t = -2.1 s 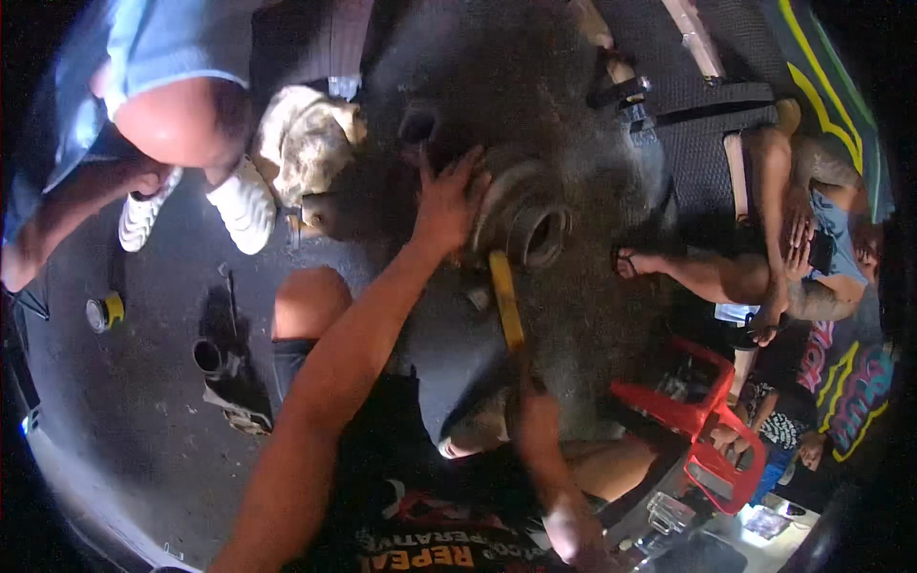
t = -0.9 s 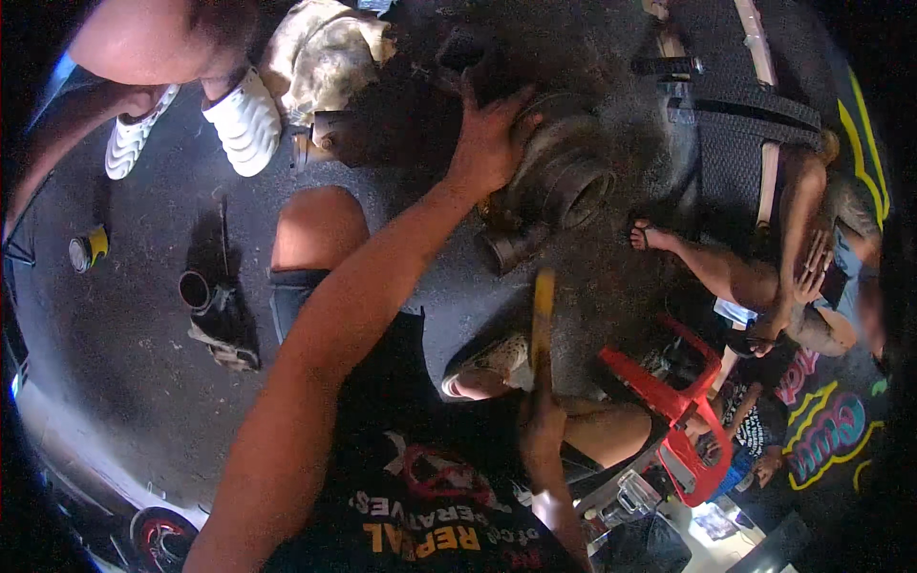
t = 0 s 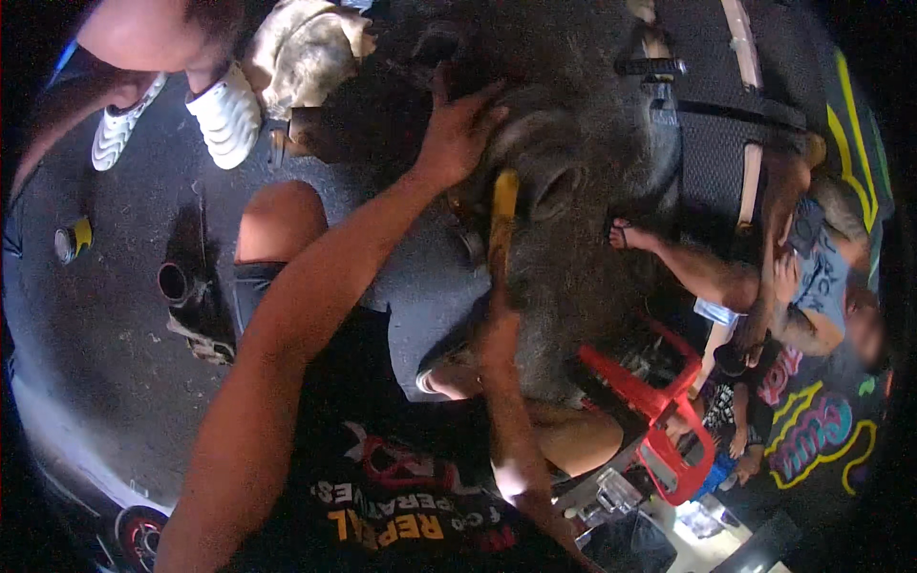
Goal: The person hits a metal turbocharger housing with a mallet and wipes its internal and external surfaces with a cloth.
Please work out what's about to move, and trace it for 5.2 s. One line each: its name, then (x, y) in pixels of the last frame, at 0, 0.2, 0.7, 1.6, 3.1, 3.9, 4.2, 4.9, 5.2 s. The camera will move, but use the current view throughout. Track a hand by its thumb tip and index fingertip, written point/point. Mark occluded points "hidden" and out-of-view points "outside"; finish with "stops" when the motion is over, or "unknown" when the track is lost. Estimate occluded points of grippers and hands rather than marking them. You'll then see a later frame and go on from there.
yellow wire brush: (500, 244) (505, 336) (517, 258) (548, 290) (550, 246) (465, 200) (489, 194) (459, 196) (465, 207)
left hand: (504, 118)/(501, 89) (508, 114)/(509, 87) (494, 96)/(484, 71) (481, 92)/(462, 72) (516, 102)/(504, 78) (560, 297)/(569, 274) (585, 220)/(592, 198) unknown
right hand: (480, 316)/(486, 288) (490, 367)/(507, 340) (540, 278)/(537, 256) (563, 324)/(560, 291) (590, 279)/(584, 268) (518, 208)/(475, 196) (547, 214)/(524, 202) (527, 202)/(511, 191) (520, 223)/(508, 212)

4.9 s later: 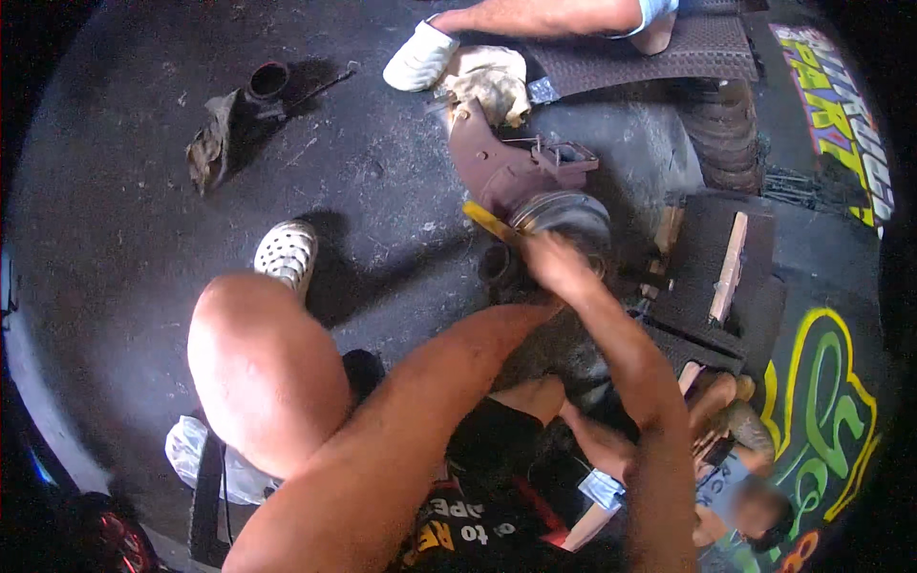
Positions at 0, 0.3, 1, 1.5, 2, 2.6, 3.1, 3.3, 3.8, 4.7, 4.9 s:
yellow wire brush: (506, 233) (510, 240) (497, 232) (543, 238) (500, 235) (547, 261) (498, 231) (517, 241) (491, 231) (501, 345) (496, 326)
right hand: (550, 264)/(539, 256) (540, 272)/(534, 262) (534, 251)/(536, 252) (576, 269)/(574, 265) (538, 264)/(520, 245) (570, 293)/(560, 280) (543, 253)/(526, 234) (568, 258)/(554, 251) (537, 246)/(528, 230) (482, 398)/(501, 371) (477, 377)/(490, 342)

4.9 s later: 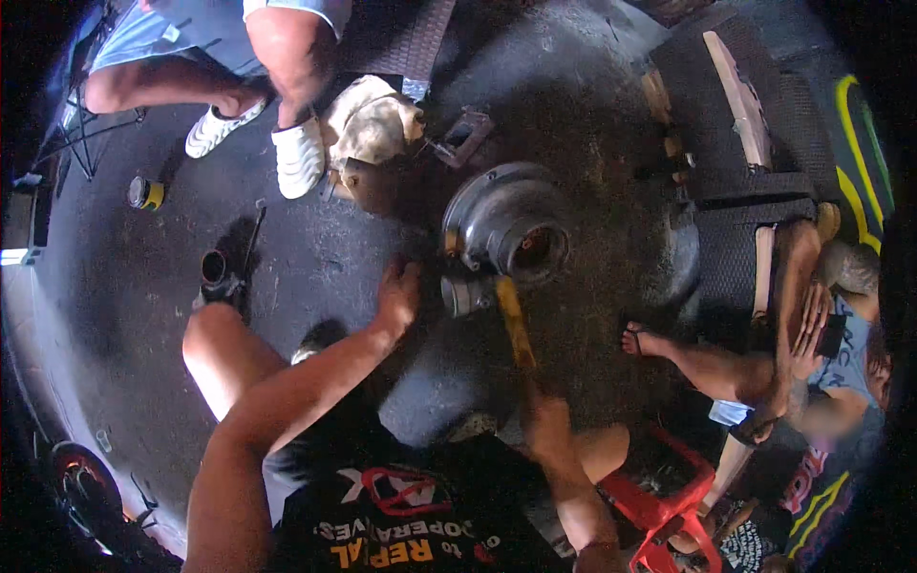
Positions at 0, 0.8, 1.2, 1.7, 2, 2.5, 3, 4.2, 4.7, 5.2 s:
yellow wire brush: (520, 338) (497, 300) (505, 313) (518, 320) (508, 324) (528, 306) (536, 278) (579, 206) (552, 198) (600, 188)
left hand: (411, 262)/(414, 259) (444, 275)/(422, 257) (470, 187)/(448, 177) (492, 206)/(478, 200) (493, 211)/(481, 197) (495, 210)/(485, 195) (496, 214)/(489, 205) (492, 228)/(437, 218) (500, 228)/(445, 214) unknown
right hand: (523, 394)/(519, 357) (493, 363)/(508, 323) (499, 368)/(502, 337) (499, 385)/(511, 341) (498, 362)/(508, 319) (507, 349)/(528, 307) (511, 333)/(536, 288) (600, 206)/(584, 187) (580, 187)/(572, 182) (620, 180)/(615, 176)

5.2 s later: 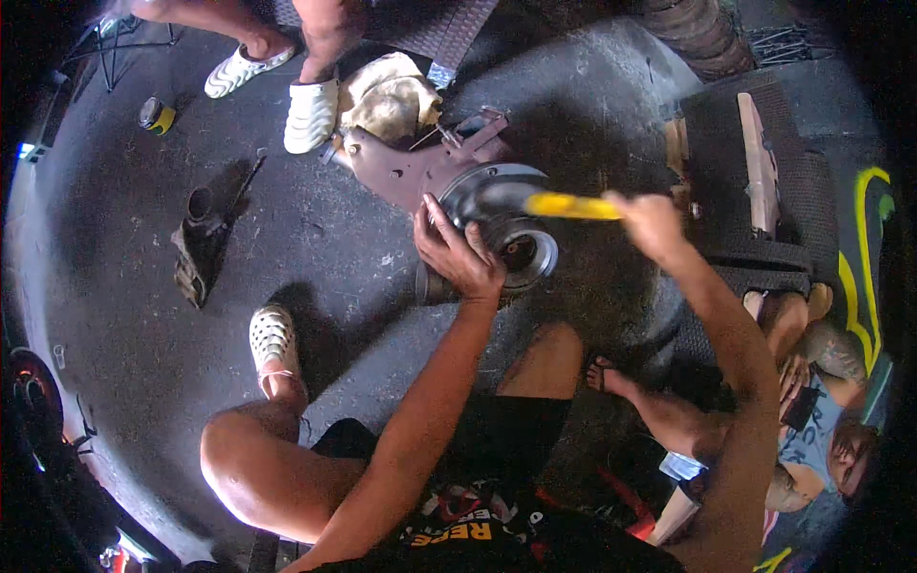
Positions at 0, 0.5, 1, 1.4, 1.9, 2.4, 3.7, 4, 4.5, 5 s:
yellow wire brush: (590, 208) (552, 215) (537, 180) (545, 195) (526, 162) (546, 248) (518, 212) (524, 227) (530, 255) (512, 328)
right hand: (614, 203)/(608, 199) (581, 231)/(570, 204) (571, 204)/(568, 182) (580, 215)/(578, 208) (560, 188)/(559, 169) (555, 288)/(560, 258) (560, 237)/(547, 209) (541, 279)/(537, 250) (538, 298)/(544, 279) (512, 336)/(522, 315)

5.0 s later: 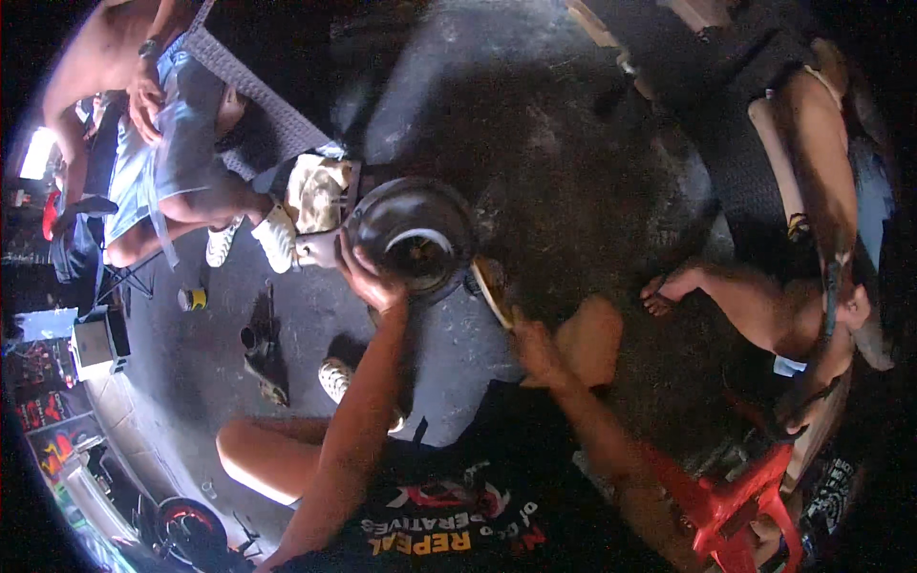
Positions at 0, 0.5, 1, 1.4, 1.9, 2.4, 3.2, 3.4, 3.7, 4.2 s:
yellow wire brush: (500, 307) (457, 187) (501, 218) (451, 186) (473, 175) (513, 172) (387, 193) (336, 229) (340, 229) (387, 191)
left hand: (362, 247)/(342, 229) (374, 243)/(359, 227) (366, 244)/(349, 228) (370, 244)/(350, 230) (378, 241)/(344, 233) (377, 238)/(357, 238) (364, 224)/(364, 191) (333, 248)/(329, 219) (321, 269)/(325, 240) (338, 247)/(350, 237)
right hand: (503, 314)/(506, 289) (510, 253)/(512, 232) (526, 242)/(514, 222) (493, 204)/(470, 176) (516, 183)/(490, 166) (535, 177)/(515, 153) (480, 205)/(499, 200) (487, 216)/(504, 213) (487, 216)/(500, 211) (487, 210)/(500, 204)

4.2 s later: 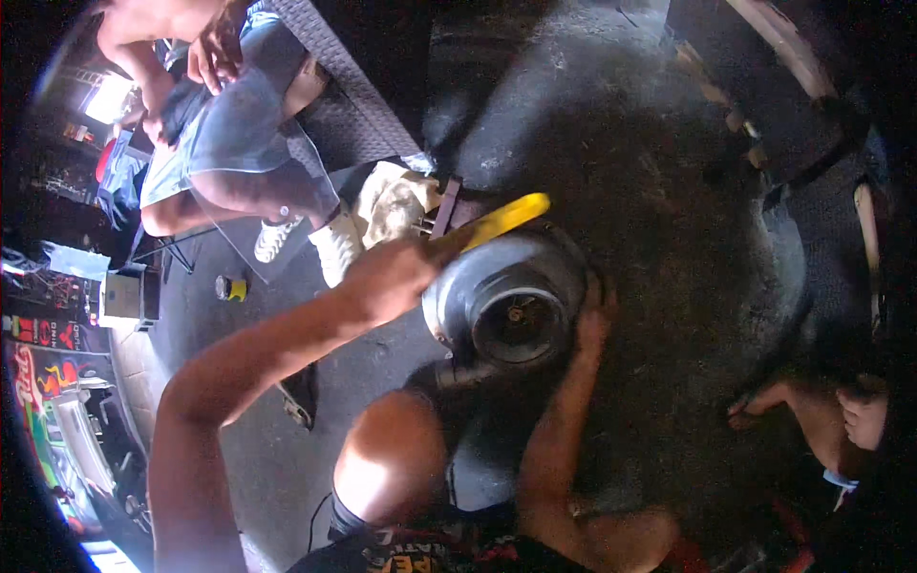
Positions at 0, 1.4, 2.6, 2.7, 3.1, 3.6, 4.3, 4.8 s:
yellow wire brush: (480, 231) (421, 268) (440, 257) (468, 218) (485, 217) (395, 221) (529, 374) (568, 317)
left hand: (406, 286)/(423, 277) (394, 319)/(414, 277) (415, 296)/(431, 263) (423, 262)/(445, 226) (415, 257)/(433, 239) (361, 264)/(392, 229) (522, 325)/(559, 284) (514, 352)/(551, 297)
right hand: (588, 276)/(598, 269) (596, 252)/(603, 244) (610, 260)/(612, 249) (592, 257)/(593, 246) (606, 262)/(606, 262) (633, 311)/(634, 299) (508, 401)/(539, 385) (530, 386)/(548, 355)

